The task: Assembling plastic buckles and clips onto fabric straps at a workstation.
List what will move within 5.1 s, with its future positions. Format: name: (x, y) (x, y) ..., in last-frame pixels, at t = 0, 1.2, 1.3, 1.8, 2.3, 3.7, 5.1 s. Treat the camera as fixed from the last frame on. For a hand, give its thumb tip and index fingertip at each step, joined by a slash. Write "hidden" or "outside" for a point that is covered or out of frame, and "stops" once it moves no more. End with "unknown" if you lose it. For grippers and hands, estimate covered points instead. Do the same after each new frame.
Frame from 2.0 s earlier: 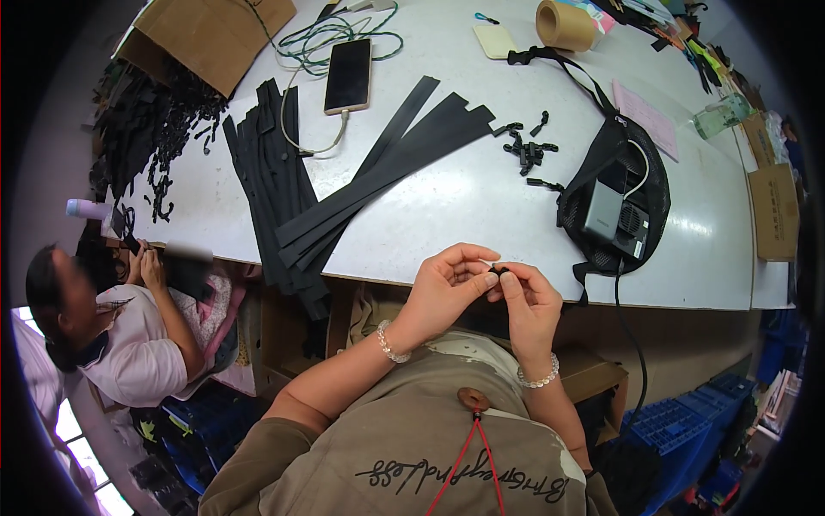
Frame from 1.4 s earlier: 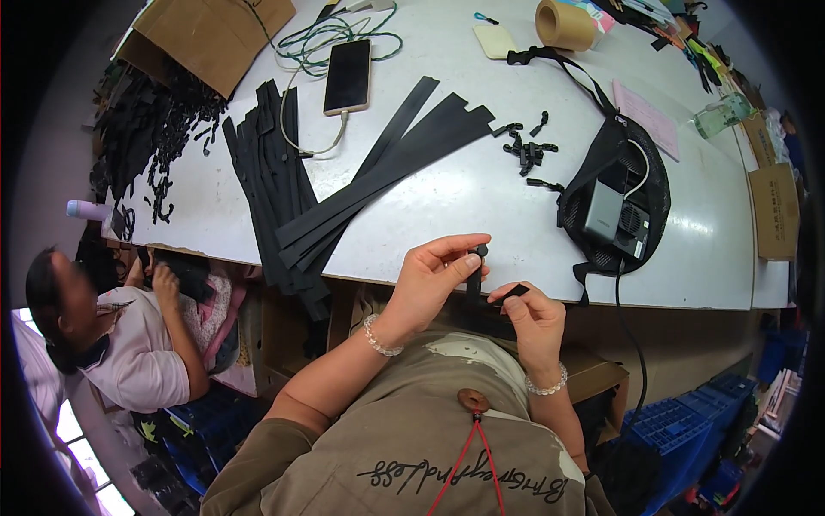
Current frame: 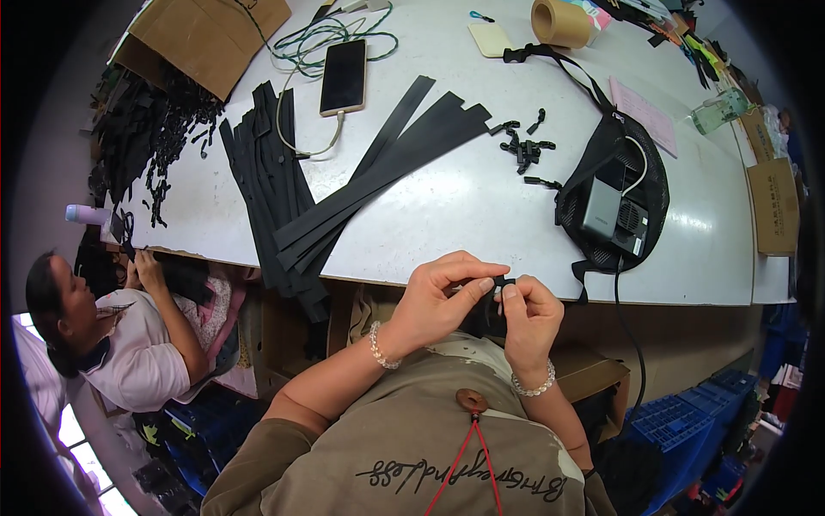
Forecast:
left hand: (488, 286)/(505, 273) (489, 283)/(499, 273) (484, 283)/(489, 282) (489, 296)/(487, 290) (486, 297)/(485, 292) (492, 283)/(505, 271) (493, 293)/(506, 291)
right hand: (507, 287)/(504, 301) (510, 287)/(503, 303) (510, 289)/(503, 301) (507, 294)/(506, 283) (504, 301)/(506, 288) (500, 294)/(500, 287) (491, 302)/(499, 311)

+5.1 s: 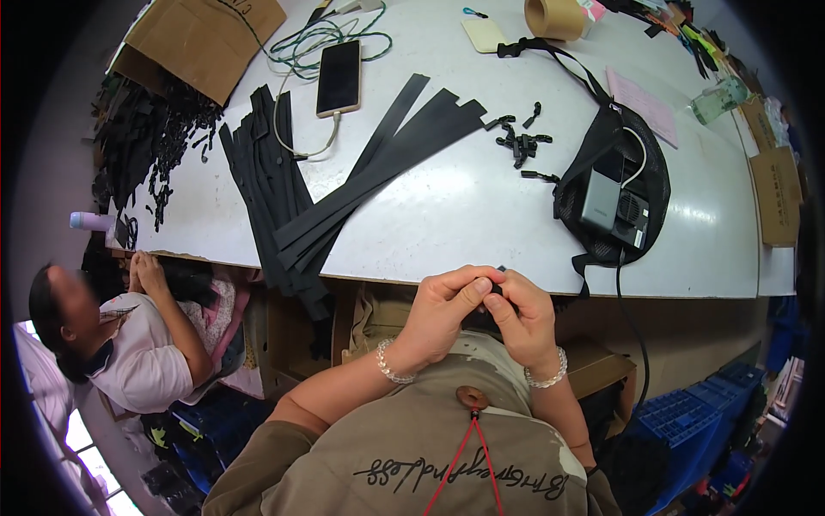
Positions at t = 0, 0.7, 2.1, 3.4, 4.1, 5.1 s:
black zipper slider with pull: (498, 279) (477, 259) (492, 282) (497, 299) stops
left hand: (491, 287)/(504, 285) (472, 264)/(492, 247) (484, 285)/(500, 276) (487, 304)/(489, 299) (478, 296)/(482, 298) (481, 305)/(485, 301)
right hand: (488, 296)/(497, 305) (505, 286)/(489, 288) (502, 291)/(488, 306) (509, 306)/(506, 307) (496, 298)/(494, 300) (504, 301)/(502, 303)

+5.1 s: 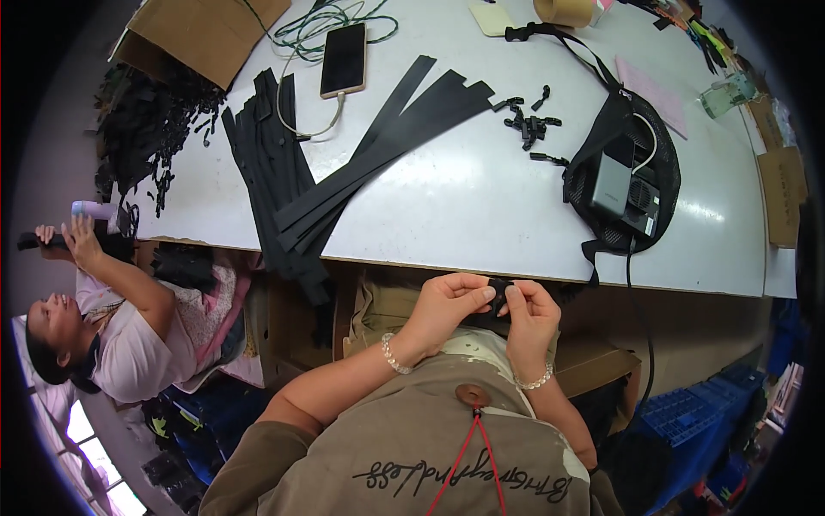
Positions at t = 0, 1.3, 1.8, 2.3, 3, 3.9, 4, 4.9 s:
black zipper tape strip: (495, 303) (515, 301) (527, 289) (517, 287) (507, 278) (485, 238) (479, 239) (259, 139)
black zipper slider with pull: (499, 284) (512, 272) (518, 241) (516, 238) hidden (487, 265) (481, 267) hidden
left hand: (487, 291)/(491, 288) (534, 256)/(523, 256) (535, 221)/(525, 239) (531, 212)/(527, 238) (497, 175)/(503, 216) (476, 186)/(478, 193) (469, 189)/(471, 195) (317, 103)/(312, 89)
right hand: (511, 288)/(509, 290) (522, 263)/(514, 258) (525, 246)/(512, 252) (529, 250)/(514, 251) (505, 307)/(499, 303) (497, 276)/(494, 278) (494, 279)/(489, 280) (513, 243)/(513, 215)

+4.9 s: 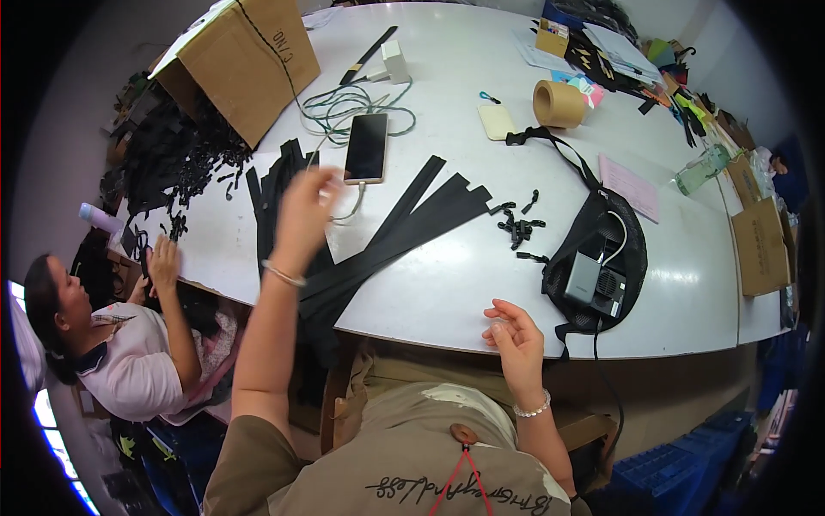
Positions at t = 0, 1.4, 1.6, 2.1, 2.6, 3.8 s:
black zipper tape strip: (394, 243) (495, 264) (495, 281) (494, 334) (454, 307) (500, 435)
black zipper tape strip: (384, 240) (436, 254) (416, 251) (441, 258) stops
left hand: (343, 190)/(339, 176) (438, 247)/(432, 230) (425, 222)/(415, 204) (498, 301)/(500, 301) (349, 244)/(352, 244) (514, 354)/(505, 355)
right hand: (497, 327)/(498, 304) (490, 254)/(492, 250) (483, 299)/(491, 292) (483, 355)/(488, 348) (554, 369)/(562, 365) (506, 375)/(512, 380)

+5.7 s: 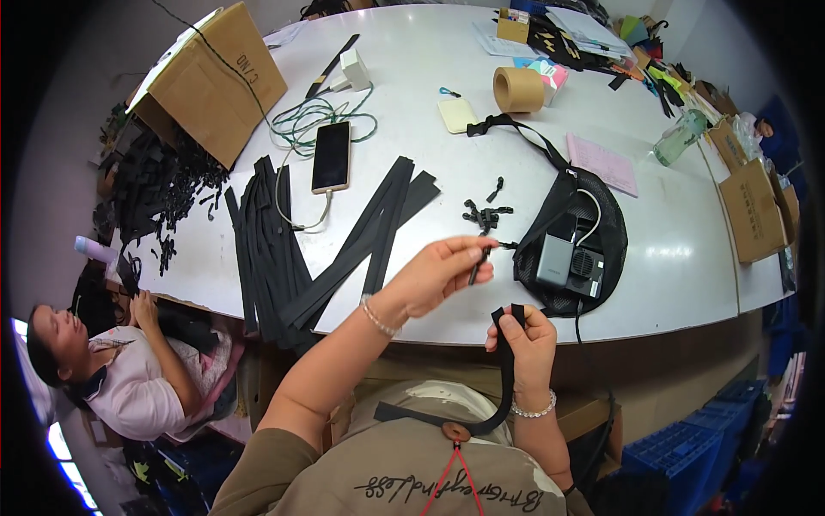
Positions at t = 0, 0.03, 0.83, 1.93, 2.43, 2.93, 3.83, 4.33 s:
black zipper tape strip: (491, 423) (490, 424) (489, 424) (485, 419) (484, 400) (477, 333) (463, 361) (468, 355)
black zipper slider with pull: (481, 261) (480, 270) (485, 309) (492, 321) (497, 283) (488, 277) (473, 311) (477, 326)
left hand: (477, 245)/(493, 239) (479, 261)/(496, 254) (478, 304)/(497, 302) (486, 320)/(502, 313) (491, 293)/(503, 277) (480, 278)/(491, 268) (467, 310)/(479, 307) (470, 322)/(482, 320)
right hand: (504, 319)/(501, 315) (506, 318)/(502, 315) (495, 321)/(490, 323) (499, 328)/(490, 335) (514, 298)/(508, 289) (515, 297)/(495, 295) (497, 327)/(482, 329) (491, 336)/(493, 343)

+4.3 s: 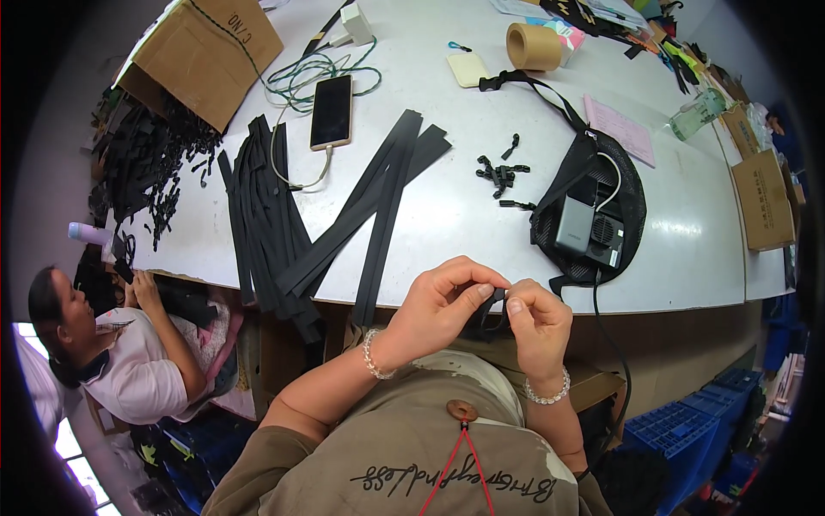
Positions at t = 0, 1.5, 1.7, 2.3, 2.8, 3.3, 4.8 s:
left hand: (489, 290)/(501, 288) (489, 307)/(502, 292) (489, 315)/(500, 299) (491, 320)/(499, 308) (493, 318)/(482, 284) (496, 317)/(493, 308) (485, 316)/(480, 312)
right hand: (510, 305)/(512, 313) (504, 313)/(505, 320) (505, 316)/(506, 323) (508, 314)/(508, 322) (504, 308)/(500, 296) (507, 306)/(508, 295) (501, 311)/(500, 297)

